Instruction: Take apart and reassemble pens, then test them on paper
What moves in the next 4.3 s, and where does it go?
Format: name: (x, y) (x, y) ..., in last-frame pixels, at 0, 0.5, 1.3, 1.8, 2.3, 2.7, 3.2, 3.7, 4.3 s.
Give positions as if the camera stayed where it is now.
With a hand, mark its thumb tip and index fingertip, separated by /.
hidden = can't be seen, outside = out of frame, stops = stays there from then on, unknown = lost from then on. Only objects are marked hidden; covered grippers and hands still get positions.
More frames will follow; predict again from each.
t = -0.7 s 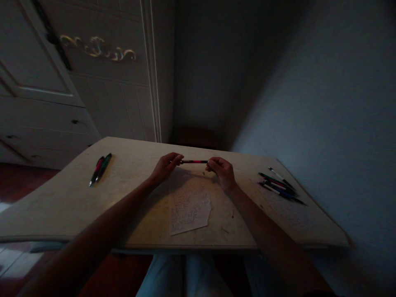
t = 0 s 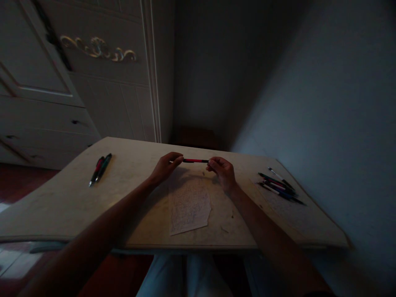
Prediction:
scribbled paper sheet: (189, 208) (189, 208) (189, 208) (194, 200) stops
small metal pen tip: (204, 174) (204, 174) (204, 174) (207, 170) (206, 166) (205, 167) (206, 166) hidden hidden
left hand: (183, 158)/(183, 158) (185, 163)/(186, 167) (180, 160)/(181, 157) (179, 158)/(179, 156) (180, 158)/(178, 157) (181, 159)/(179, 158) (181, 160)/(180, 159) (183, 163)/(183, 156) (182, 163)/(182, 155)
right hand: (210, 161)/(210, 161) (207, 164)/(208, 164) (212, 158)/(211, 158) (207, 169)/(207, 170) (205, 168)/(206, 166) stops

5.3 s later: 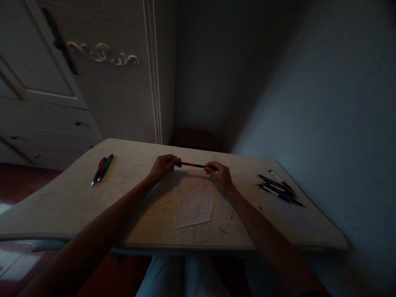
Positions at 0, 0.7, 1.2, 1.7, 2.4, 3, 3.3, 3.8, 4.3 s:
pink and black pen: (190, 164) (189, 163) (191, 165) (190, 163) (163, 163) (163, 164) (171, 166) (186, 170) (204, 167)
scribbled paper sheet: (194, 201) (194, 201) (194, 201) (194, 201) (194, 201) (194, 201) (195, 203) (195, 215) (202, 224)
left hand: (181, 159)/(180, 165) (182, 161)/(181, 158) (184, 162)/(182, 167) (184, 162)/(182, 159) (163, 148)/(166, 147) (158, 145)/(163, 145) (168, 149)/(171, 145) (184, 157)/(184, 155) (181, 159)/(183, 157)
right hand: (205, 168)/(205, 168) (205, 168)/(206, 167) (207, 167)/(206, 167) (205, 170)/(204, 175) (208, 164)/(201, 175) (204, 167)/(199, 176) (196, 175)/(194, 178) (194, 177)/(190, 180) (197, 175)/(198, 175)

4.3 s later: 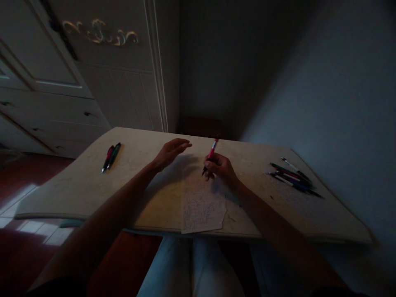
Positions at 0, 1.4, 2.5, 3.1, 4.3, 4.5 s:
pink and black pen: (211, 155) (203, 168) (206, 167) (206, 169) (208, 167) (210, 166)
left hand: (187, 146)/(189, 144) (190, 169)/(188, 169) stops
right hand: (204, 163)/(205, 163) (193, 175)/(190, 174) (195, 174)/(194, 175) (194, 176)/(194, 177) (197, 174)/(197, 176) (199, 172)/(199, 173)

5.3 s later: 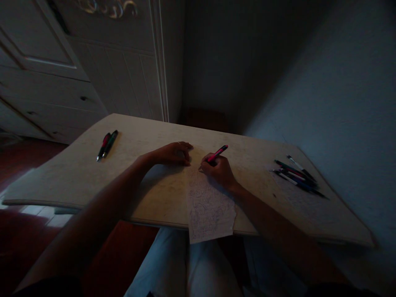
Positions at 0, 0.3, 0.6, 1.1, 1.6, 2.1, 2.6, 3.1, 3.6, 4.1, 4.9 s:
pink and black pen: (213, 158) (214, 158) (219, 154) (217, 157) (218, 157) (219, 157) (221, 157) (227, 154) (238, 147) (216, 151) (223, 148)
right hand: (202, 164)/(202, 166) (201, 166)/(202, 168) (207, 161)/(206, 163) (205, 165)/(205, 167) (206, 165)/(207, 168) (209, 163)/(208, 166) (210, 162)/(210, 167) (216, 159)/(216, 163) (229, 146)/(226, 140) (214, 157)/(212, 144) (222, 150)/(218, 145)

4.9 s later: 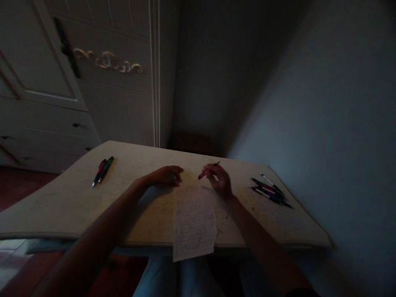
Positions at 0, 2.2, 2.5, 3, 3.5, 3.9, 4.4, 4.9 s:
pink and black pen: (209, 171) (270, 191) stops
red and black pen: (100, 172) (107, 174) (119, 157) (183, 170) (186, 168) (193, 170) (197, 171) (197, 173)
left hand: (180, 185)/(180, 182) (103, 179)/(95, 183) (116, 166)/(115, 168) (199, 183)/(195, 177) (199, 174)/(198, 169) (193, 170)/(191, 165) (196, 175)/(193, 172) (195, 174)/(194, 175)
right hand: (208, 172)/(205, 168) (225, 197)/(220, 195) (224, 196)/(218, 191) (203, 183)/(200, 169) (203, 173)/(200, 172) (210, 166)/(208, 174) (214, 164)/(215, 176) (214, 166)/(211, 177)

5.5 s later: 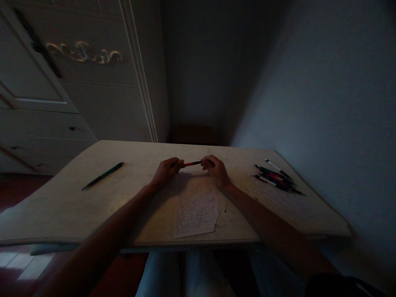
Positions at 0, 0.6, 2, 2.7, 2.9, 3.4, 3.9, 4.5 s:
left hand: (184, 161)/(182, 171) (181, 162)/(181, 168) (179, 161)/(178, 160) (185, 165)/(185, 165) (187, 166)/(187, 165) (188, 164)/(186, 166) (187, 160)/(184, 169) (182, 158)/(182, 155)
right hand: (202, 160)/(202, 163) (201, 160)/(204, 167) (219, 164)/(213, 164) (196, 171)/(192, 166) (197, 171)/(194, 170) (203, 171)/(195, 171) (202, 170)/(195, 172) (199, 169)/(194, 169)

